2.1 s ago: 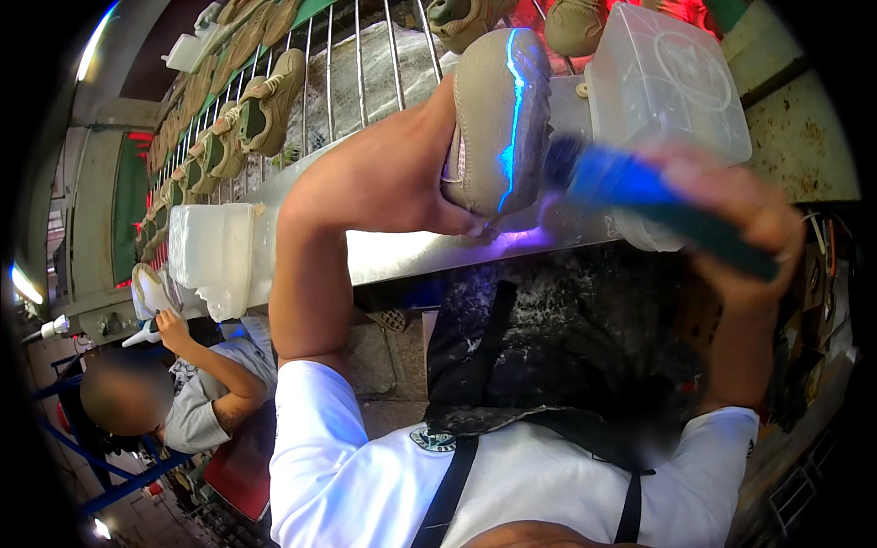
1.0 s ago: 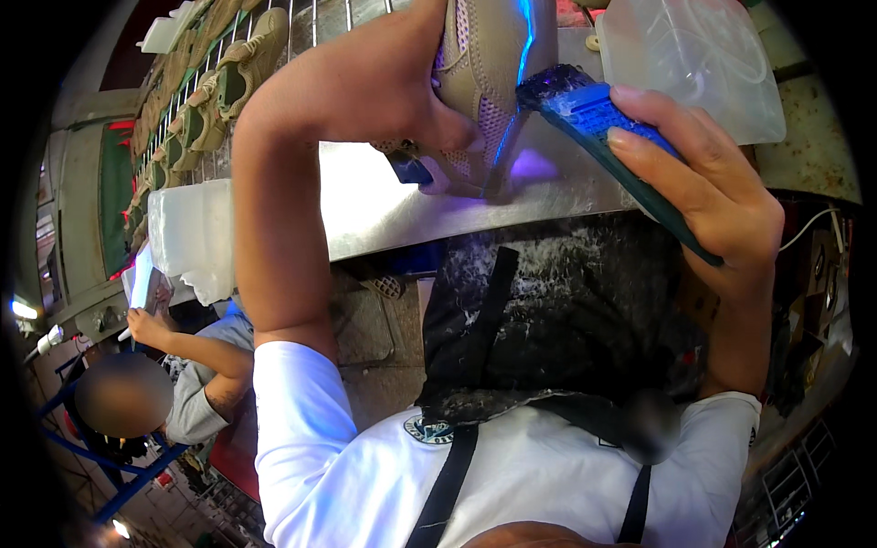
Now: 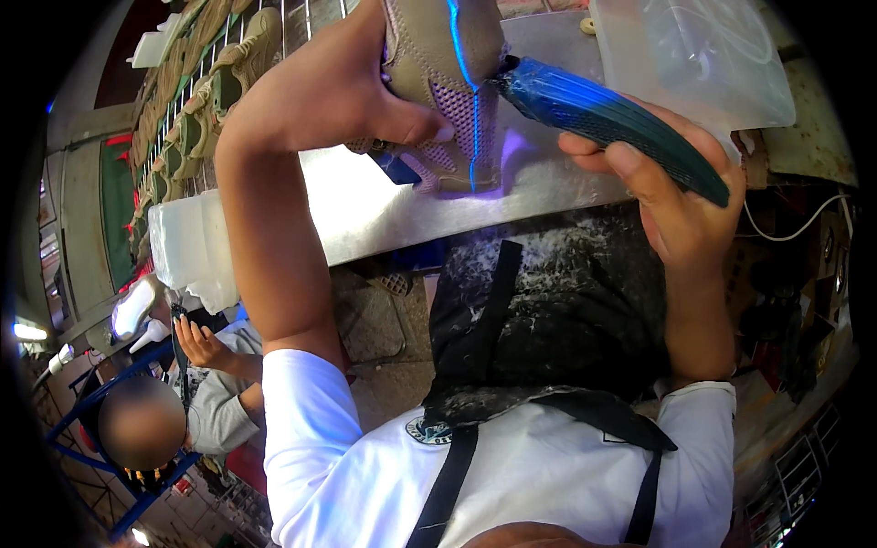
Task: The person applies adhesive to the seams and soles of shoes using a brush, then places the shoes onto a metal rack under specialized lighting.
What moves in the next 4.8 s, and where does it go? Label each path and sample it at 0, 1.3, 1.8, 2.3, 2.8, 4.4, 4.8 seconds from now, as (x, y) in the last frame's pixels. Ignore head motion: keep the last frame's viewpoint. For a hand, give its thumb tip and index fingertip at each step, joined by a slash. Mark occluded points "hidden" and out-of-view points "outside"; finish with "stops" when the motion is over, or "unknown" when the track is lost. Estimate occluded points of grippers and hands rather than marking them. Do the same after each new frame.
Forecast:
blue-green adhesive brush: (610, 123) (724, 197) (690, 236) (684, 304) (656, 304) (750, 303) (774, 244)
tan mesh shoe: (441, 93) (362, 112) (490, 183) (498, 211) (500, 204) (478, 181) (432, 159)
left hand: (456, 128)/(472, 29) (432, 207)/(346, 120) (448, 193)/(443, 78) (474, 223)/(477, 93) (482, 217)/(473, 76) (385, 111)/(454, 111) (394, 185)/(481, 200)
right hand: (633, 149)/(614, 95) (726, 204)/(725, 182) (723, 234)/(697, 209) (698, 334)/(693, 264) (658, 333)/(665, 279) (765, 321)/(758, 282) (759, 238)/(757, 208)

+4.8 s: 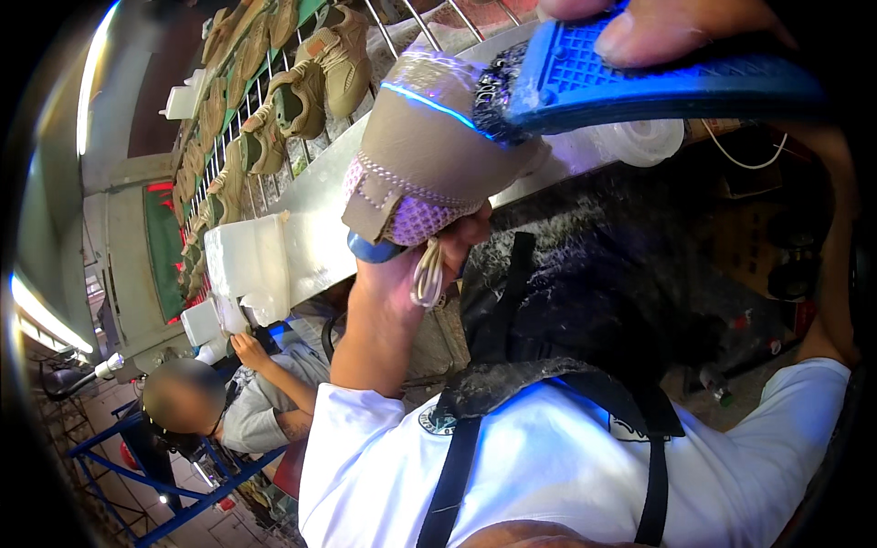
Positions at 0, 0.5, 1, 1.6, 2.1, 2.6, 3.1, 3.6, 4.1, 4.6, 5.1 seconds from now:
blue-green adhesive brush: (644, 82) (625, 101) (631, 141) (769, 150) (733, 182) (727, 175) (735, 166) (726, 148) (685, 127) (682, 112) (691, 137)
tan mesh shoe: (436, 148) (460, 204) (480, 228) (388, 165) (436, 18) (434, 17) (449, 8) stops
tan mesh shoe: (263, 140) (263, 140) (263, 140) (263, 140) (263, 140) (263, 140) (263, 140) (288, 77) (297, 127) (383, 108) (377, 141)
left hand: (407, 163)/(473, 167) (472, 237)/(536, 241) (491, 248)/(549, 254) (347, 155)/(379, 135) outside outside (288, 53)/(271, 34) (302, 101)/(268, 81) (349, 132)/(288, 108) (453, 163)/(404, 94) (453, 176)/(434, 122)
right hand: (625, 82)/(614, 66) (621, 107)/(628, 82) (690, 160)/(713, 126) (804, 170)/(783, 144) (762, 204)/(749, 185) (753, 198)/(746, 179) (766, 196)/(754, 167) (736, 167)/(730, 135) (679, 121)/(686, 110) (671, 116)/(680, 113) (678, 131)/(681, 119)

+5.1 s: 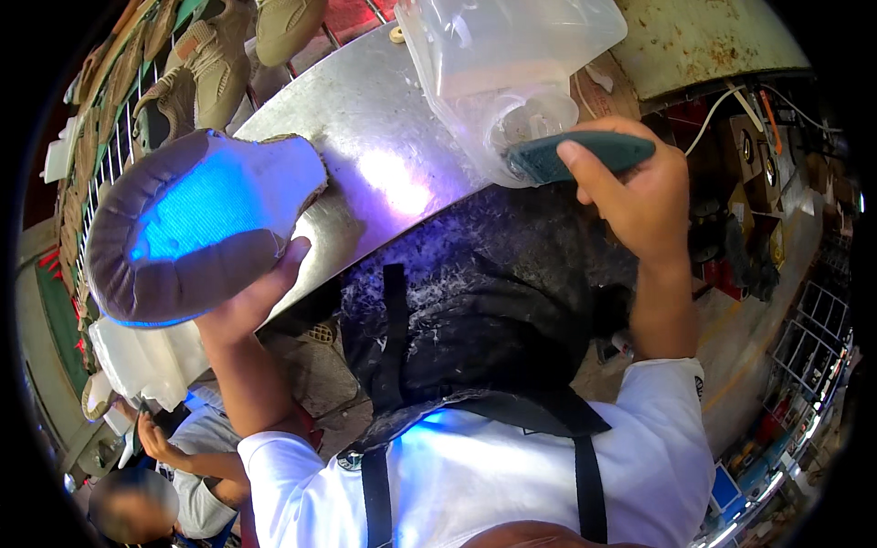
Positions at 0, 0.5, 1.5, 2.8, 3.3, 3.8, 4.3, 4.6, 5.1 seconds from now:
blue-green adhesive brush: (578, 155) (591, 152) (396, 199) (394, 149) (418, 265) (432, 326) (448, 359) (469, 363) (489, 411)
tan mesh shoe: (203, 226) (265, 292) (330, 287) (334, 294) (329, 287) (334, 283) (342, 284) (347, 285) (360, 284)
left hand: (290, 248)/(254, 193) (317, 290)/(216, 229) (343, 326)/(292, 358) (351, 349)/(321, 375) (344, 366)/(322, 359) (342, 327)/(330, 361) (341, 323)/(337, 349) (341, 312)/(339, 331) (335, 283)/(327, 281)
right hand: (560, 152)/(563, 132) (619, 133)/(606, 132) (416, 240)/(397, 203) (390, 167)/(378, 134) (431, 282)/(408, 256) (433, 342)/(422, 305) (453, 380)/(442, 330) (469, 382)/(460, 338) (509, 444)/(494, 378)

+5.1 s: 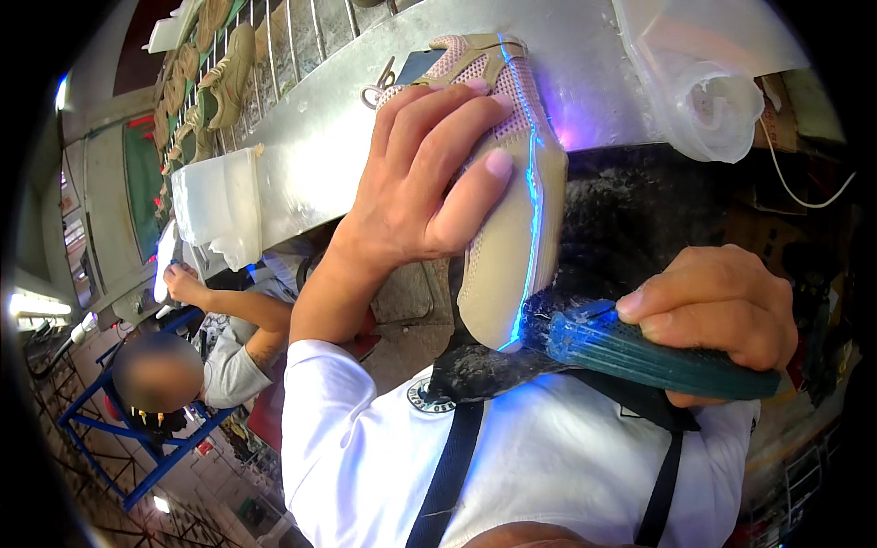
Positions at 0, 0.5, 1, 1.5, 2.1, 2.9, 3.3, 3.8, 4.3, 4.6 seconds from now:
blue-green adhesive brush: (647, 353) (699, 370) (829, 221) outside outside (625, 54) (620, 61) (612, 89) (764, 133) (750, 140)
tan mesh shoe: (504, 192) (539, 151) (569, 61) (503, 4) outside (466, 8) (472, 39) (464, 54) (444, 20) (412, 7)
left hand: (495, 171)/(511, 151) (514, 135)/(523, 50) (519, 130)/outside (496, 136)/outside (460, 118)/outside (471, 77)/outside (470, 51)/outside (461, 45)/outside (456, 94)/outside (474, 111)/(361, 5)
right hand: (655, 398)/(663, 319) (697, 421)/(733, 338) unknown

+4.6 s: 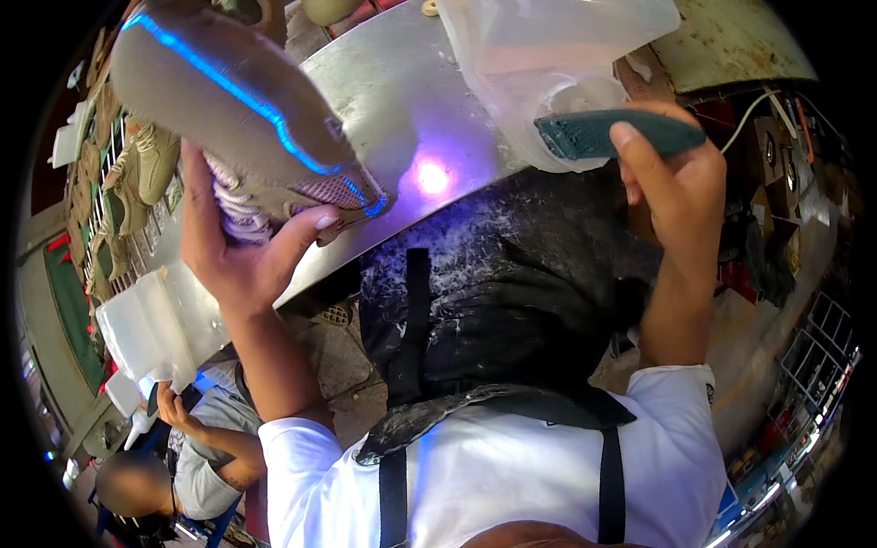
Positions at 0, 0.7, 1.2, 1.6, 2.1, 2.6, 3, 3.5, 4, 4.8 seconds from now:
blue-green adhesive brush: (617, 134) (593, 189) (577, 322) (549, 282) (556, 328) (576, 360) (621, 333) (680, 222) (566, 174) (524, 317)
tan mesh shoe: (247, 123) (338, 213) (346, 239) (348, 250) (355, 240) (356, 228) (349, 212) (307, 171) (277, 279) (343, 324)
left hand: (327, 213)/(204, 132) (272, 226)/(265, 118) (284, 263)/(284, 124) (292, 275)/(274, 121) (302, 233)/(277, 113) (283, 186)/(284, 110) (250, 158)/(297, 126) (225, 200)/(294, 172) (286, 310)/(370, 320) (363, 339)/(416, 391)
right hand: (619, 130)/(616, 113) (643, 162)/(590, 141) (611, 336)/(569, 265) (568, 302)/(552, 231) (573, 360)/(558, 288) (604, 378)/(586, 312) (662, 349)/(650, 281) (652, 351)/(623, 287) (592, 332)/(548, 289) (547, 343)/(492, 321)

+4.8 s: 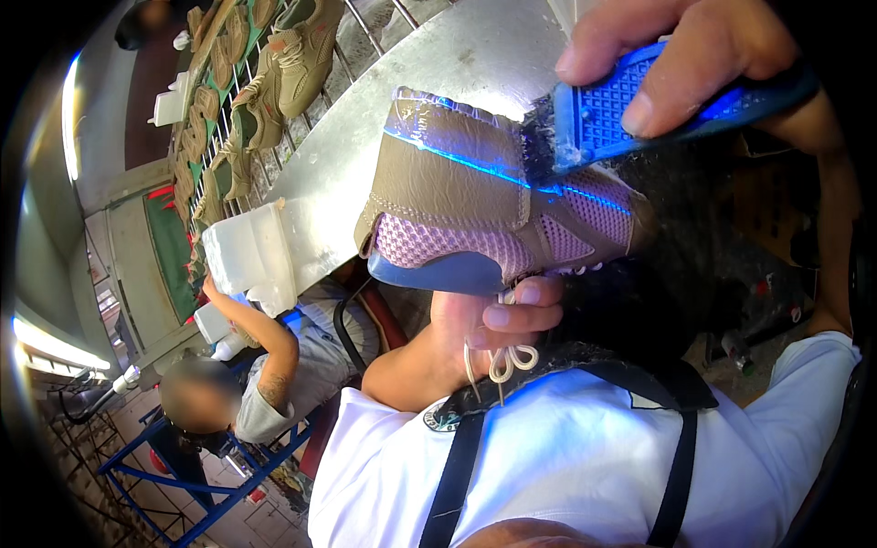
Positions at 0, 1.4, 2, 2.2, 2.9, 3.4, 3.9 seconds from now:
blue-green adhesive brush: (658, 107) (752, 133) (733, 125) (713, 99) (680, 72) (618, 42) (618, 42)
tan mesh shoe: (486, 199) (375, 18) (385, 7) (375, 4) outside hidden hidden
black sneaker: hidden hidden hidden hidden hidden (753, 306) (713, 304)
left hand: (501, 224)/(550, 270) outside outside outside (446, 144)/(441, 114) (423, 144)/(420, 123) (408, 136)/(406, 119)
right hand: (679, 160)/(634, 138) (757, 161)/(773, 127) (744, 152)/(752, 117) (741, 137)/(739, 90) (674, 86)/(676, 39) (706, 194)/(716, 186) (692, 310)/(701, 318)

